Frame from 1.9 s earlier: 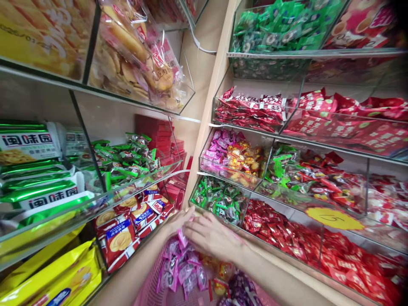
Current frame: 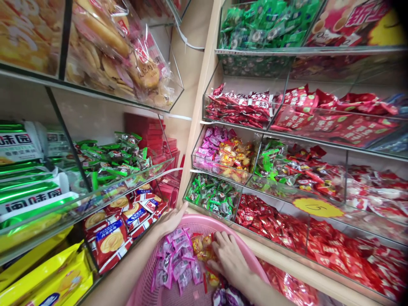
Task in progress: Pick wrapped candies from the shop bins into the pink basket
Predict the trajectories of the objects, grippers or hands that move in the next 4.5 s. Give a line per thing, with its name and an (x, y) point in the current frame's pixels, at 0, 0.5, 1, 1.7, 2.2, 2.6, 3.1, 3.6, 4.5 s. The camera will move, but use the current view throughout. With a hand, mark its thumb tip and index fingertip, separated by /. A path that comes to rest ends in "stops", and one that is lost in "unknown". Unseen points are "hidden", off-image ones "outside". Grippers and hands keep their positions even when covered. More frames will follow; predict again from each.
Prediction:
pink plastic basket: (199, 272) (201, 256) (203, 249) (203, 259) (195, 269) (199, 270) (200, 270) (202, 256) hidden
pink-purple wrapped candy: hidden hidden (205, 144) (213, 135) (202, 208) (185, 244) (183, 250) hidden hidden
right hand: (211, 261)/(214, 250) (206, 160)/(206, 158) (202, 146)/(204, 142) (211, 135)/(214, 132) (204, 212)/(202, 203) (185, 245)/(186, 240) (179, 258)/(182, 246) (183, 252)/(188, 238) (217, 162)/(222, 167)

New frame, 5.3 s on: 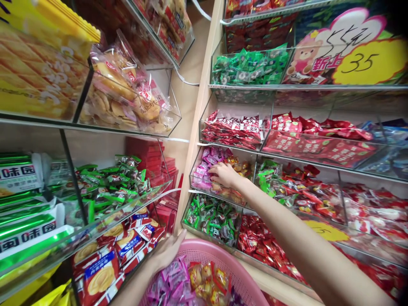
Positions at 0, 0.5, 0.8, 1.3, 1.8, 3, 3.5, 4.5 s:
pink plastic basket: (200, 282) (201, 284) (200, 284) (199, 282) (201, 276) (196, 261) (201, 263) (200, 257)
right hand: (211, 177)/(209, 176) (223, 170)/(224, 172) (216, 176)/(218, 178) (227, 167)/(229, 169) (241, 162)/(239, 166) (213, 152)/(216, 151) (206, 161)/(204, 157) (215, 155)/(220, 154)

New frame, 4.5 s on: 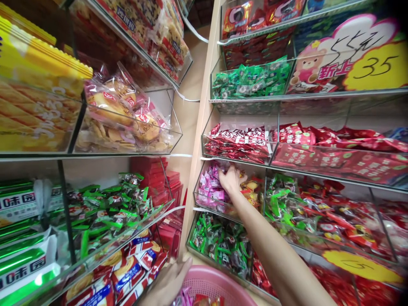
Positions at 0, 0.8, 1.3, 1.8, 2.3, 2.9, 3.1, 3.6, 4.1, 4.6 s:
pink plastic basket: (208, 293) outside outside outside outside outside outside outside outside outside
pink-purple wrapped candy: hidden hidden (212, 172) (212, 174) (222, 169) (206, 284) (198, 296) (194, 292) hidden hidden
left hand: (191, 259)/(191, 268) (192, 262)/(190, 266) (192, 261)/(192, 278) (191, 262)/(191, 271) (191, 262)/(189, 268) unknown
right hand: (221, 169)/(226, 168) (210, 173)/(211, 172) (212, 174)/(212, 173) (212, 177)/(215, 174) (222, 173)/(225, 166) (208, 290)/(209, 282) (201, 292)/(202, 291) (197, 291)/(197, 294) (219, 202)/(221, 197) (223, 193)/(222, 199)

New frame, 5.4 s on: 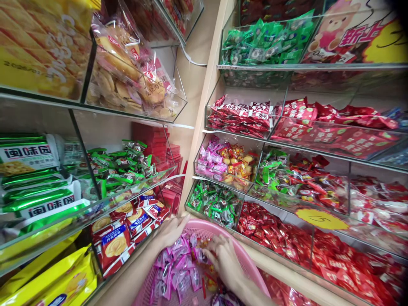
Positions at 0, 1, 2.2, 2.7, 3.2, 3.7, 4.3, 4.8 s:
pink plastic basket: (201, 272) (199, 271) (201, 275) (202, 265) (201, 261) (201, 265) (201, 275) (200, 278)
pink-purple wrapped candy: (201, 253) (193, 243) hidden hidden hidden hidden hidden hidden
pink-purple wrapped candy: hidden hidden hidden hidden (218, 168) (224, 165) (211, 189) (202, 241)
right hand: (205, 247)/(205, 255) (195, 243)/(192, 233) (202, 268)/(199, 269) (219, 179)/(214, 175) (223, 170)/(220, 166) (226, 163)/(224, 162) (223, 193)/(218, 187) (211, 241)/(208, 244)

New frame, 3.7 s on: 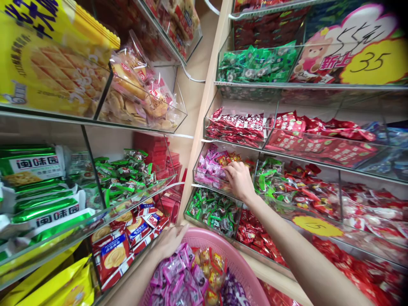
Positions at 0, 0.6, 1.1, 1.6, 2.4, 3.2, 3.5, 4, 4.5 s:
pink plastic basket: (201, 276) (202, 287) (200, 290) (200, 291) (200, 289) (201, 288) (202, 287) (202, 293) (202, 293)
pink-purple wrapped candy: (223, 173) (210, 197) (202, 251) (201, 263) (198, 268) (198, 270) (198, 271) hidden hidden
right hand: (224, 171)/(223, 170) (222, 201)/(217, 195) (211, 250)/(208, 254) (210, 263)/(211, 268) (205, 262)/(199, 266) (201, 261)/(196, 264) (201, 258)/(195, 260) (182, 300)/(187, 284) (193, 278)/(193, 278)

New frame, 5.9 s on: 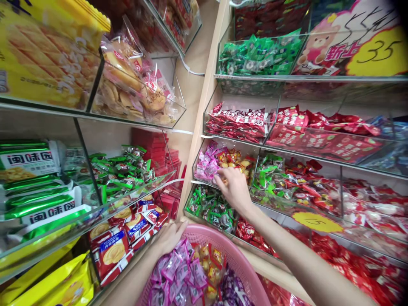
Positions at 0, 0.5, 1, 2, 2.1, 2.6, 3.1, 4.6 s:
pink plastic basket: (201, 275) (200, 277) (200, 282) (198, 284) (198, 283) (201, 276) (201, 280) (202, 276)
pink-purple wrapped candy: hidden (219, 167) (198, 221) (184, 247) stops
right hand: (215, 178)/(216, 176) (219, 163)/(219, 170) (206, 215)/(206, 224) (187, 240)/(193, 249) (188, 241)/(194, 249) (216, 196)/(213, 197) (239, 165)/(238, 168) (205, 251)/(202, 247)

